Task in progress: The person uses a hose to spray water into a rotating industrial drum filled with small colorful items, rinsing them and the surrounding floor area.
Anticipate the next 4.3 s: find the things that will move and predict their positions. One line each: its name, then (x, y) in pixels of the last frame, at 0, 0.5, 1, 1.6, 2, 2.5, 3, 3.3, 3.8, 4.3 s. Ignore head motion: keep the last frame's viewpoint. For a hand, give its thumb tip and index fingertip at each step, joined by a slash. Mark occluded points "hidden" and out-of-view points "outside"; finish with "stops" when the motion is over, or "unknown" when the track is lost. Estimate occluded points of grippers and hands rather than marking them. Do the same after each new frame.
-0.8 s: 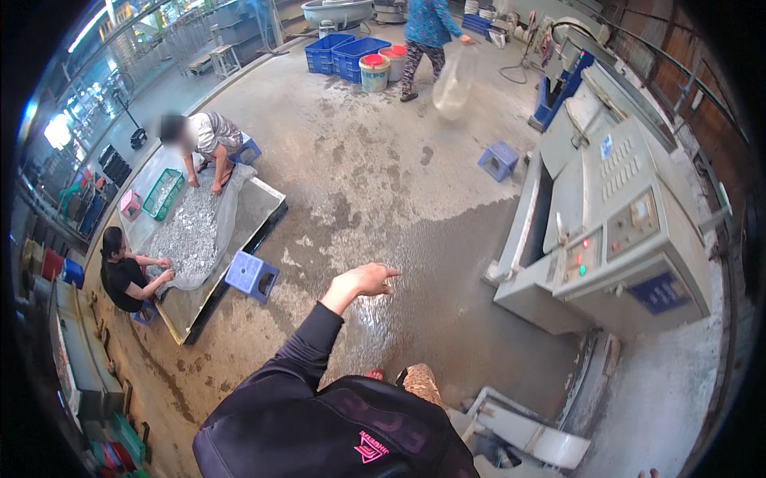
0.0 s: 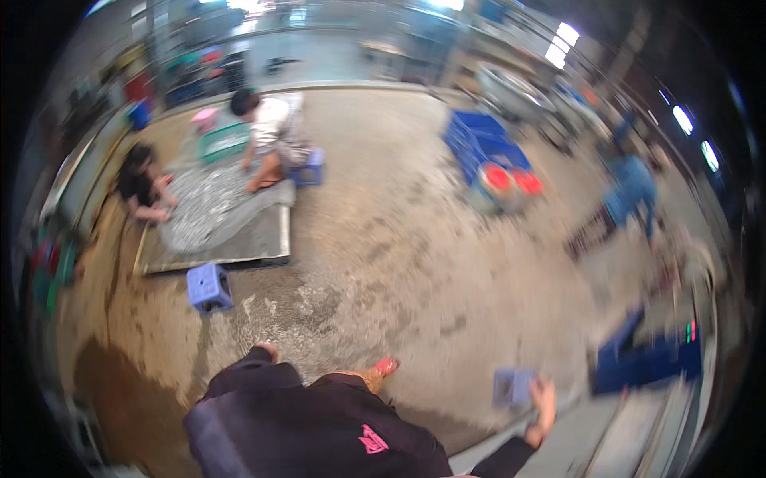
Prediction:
left hand: (272, 365)/(272, 359) (512, 243)/(514, 243) (459, 238)/(455, 237) (562, 180)/(560, 182) (533, 179)/(529, 180) (568, 160)/(566, 157) (553, 168)/(549, 167) (556, 166)/(555, 166) (556, 140)/(554, 141) (570, 147)/(567, 149)
right hand: (525, 390)/(525, 385) (564, 335)/(564, 336) (608, 234)/(608, 233) (610, 218)/(610, 221) (606, 176)/(605, 177) (605, 180)/(605, 182) (599, 159)/(598, 160) (592, 146)/(590, 146) (591, 142)/(591, 143) (570, 140)/(568, 143)

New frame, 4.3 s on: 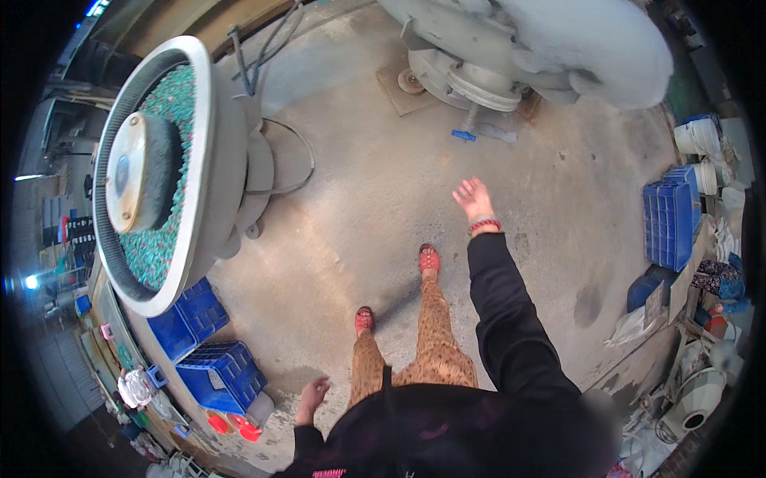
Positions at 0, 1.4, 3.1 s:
left hand: (327, 384)/(326, 377) (328, 360)/(323, 344) (685, 427)/(695, 422)
right hand: (475, 177)/(472, 179) (529, 316)/(548, 311) (558, 384)/(551, 379)

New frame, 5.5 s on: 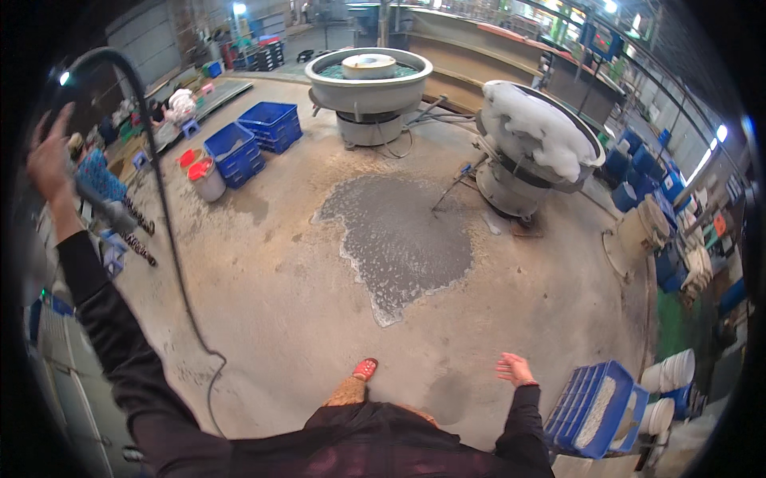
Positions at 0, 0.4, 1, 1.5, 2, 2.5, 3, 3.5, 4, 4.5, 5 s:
dark grey water hose with blue valve nozzle: (153, 155) (354, 70) (594, 179) (667, 197) (671, 187) (649, 181) (613, 161) (606, 168) (602, 162) (593, 147) (594, 148)
left hand: (66, 120)/(57, 114) outside (601, 139)/(607, 133) (667, 172)/(668, 169) (672, 167)/(673, 165) (653, 162)/(654, 160) (621, 130)/(616, 123) (609, 131)/(608, 129) (603, 126)/(604, 128) (613, 142)/(610, 142) (609, 134)/(609, 138)
right hand: (506, 356)/(503, 354) (503, 430)/(499, 432) (599, 373)/(597, 372) (614, 331)/(609, 334) (655, 281)/(650, 282) (657, 171)/(652, 170) (633, 158)/(633, 159) (629, 154)/(626, 153) (624, 147)/(620, 145) (607, 129)/(607, 134) (602, 126)/(601, 134)

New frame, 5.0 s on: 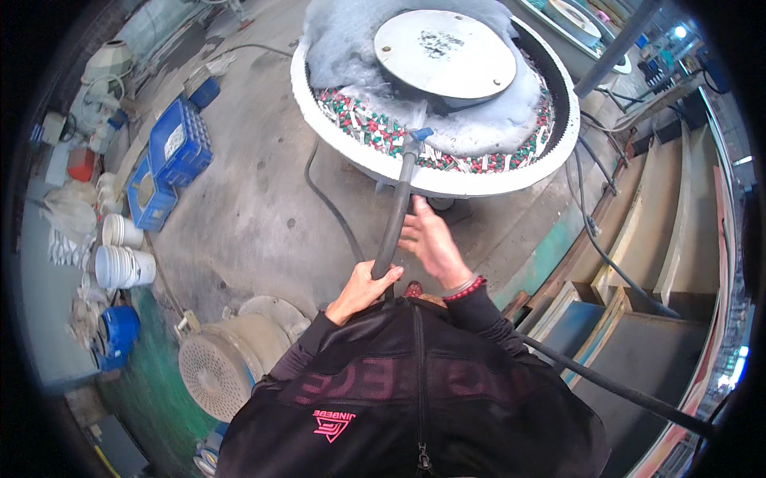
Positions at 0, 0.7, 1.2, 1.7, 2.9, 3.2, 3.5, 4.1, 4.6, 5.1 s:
dark grey water hose with blue valve nozzle: (396, 221) (463, 217) (498, 221) (451, 182) (321, 182) (326, 164) (361, 121) (410, 118) (438, 124) (471, 126)
left hand: (400, 271)/(394, 279) (443, 290)/(433, 293) (463, 297)/(454, 294) (452, 272)/(439, 278) (340, 243)/(331, 257) (346, 230)/(343, 241) (390, 192)/(385, 209) (426, 198)/(414, 210) (441, 201)/(427, 216) (456, 212)/(443, 219)
right hand: (423, 202)/(404, 204) (484, 140)/(482, 140) (523, 144)/(506, 124) (439, 93)/(442, 78) (302, 105)/(306, 102) (301, 88)/(306, 83) (333, 38)/(336, 35) (399, 51)/(395, 49) (433, 53)/(424, 45) (483, 54)/(481, 46)

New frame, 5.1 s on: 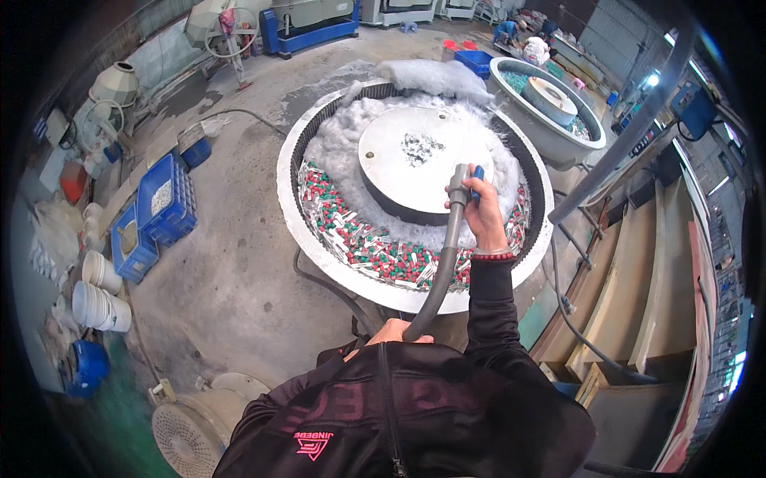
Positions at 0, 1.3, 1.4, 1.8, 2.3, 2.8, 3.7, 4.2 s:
dark grey water hose with blue valve nozzle: (448, 261) (414, 315) (393, 313) (332, 311) (364, 326) (371, 324) (383, 307) (296, 284)
left hand: (428, 340)/(416, 345) (387, 360)/(383, 351) (373, 355)/(368, 351) (326, 378)/(320, 383) (337, 377)/(330, 374) (356, 372)/(350, 374) (399, 372)/(395, 377) (295, 346)/(291, 356)
right hand: (466, 182)/(464, 170) (449, 264)/(445, 263) (424, 253)/(421, 253) (351, 228)/(354, 220) (408, 255)/(407, 252) (409, 259)/(406, 257) (364, 230)/(360, 228) (301, 213)/(300, 217)

